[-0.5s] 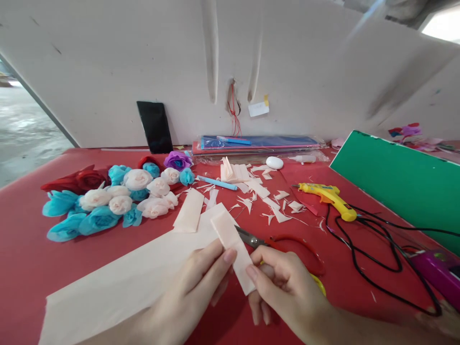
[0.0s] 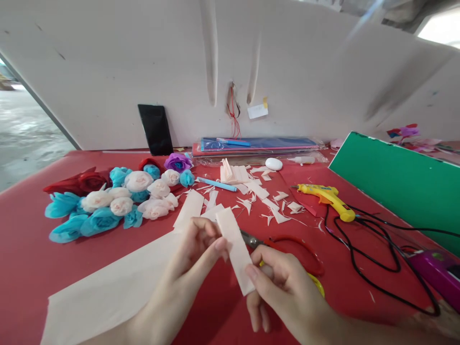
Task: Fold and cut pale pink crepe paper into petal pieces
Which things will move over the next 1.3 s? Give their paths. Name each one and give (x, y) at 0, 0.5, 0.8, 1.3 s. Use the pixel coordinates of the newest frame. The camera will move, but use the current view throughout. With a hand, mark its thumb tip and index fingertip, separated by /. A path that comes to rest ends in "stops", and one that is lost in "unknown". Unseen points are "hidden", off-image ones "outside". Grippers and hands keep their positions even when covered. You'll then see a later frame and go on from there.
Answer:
folded pale pink crepe paper strip: (236, 250) (240, 240) (239, 239) (236, 232)
left hand: (226, 236)/(216, 247) (241, 261)/(233, 221) (240, 263)/(230, 217) (238, 254)/(227, 208)
right hand: (240, 264)/(244, 289) (244, 253)/(244, 275) (240, 257)/(244, 276) (241, 254)/(245, 280)

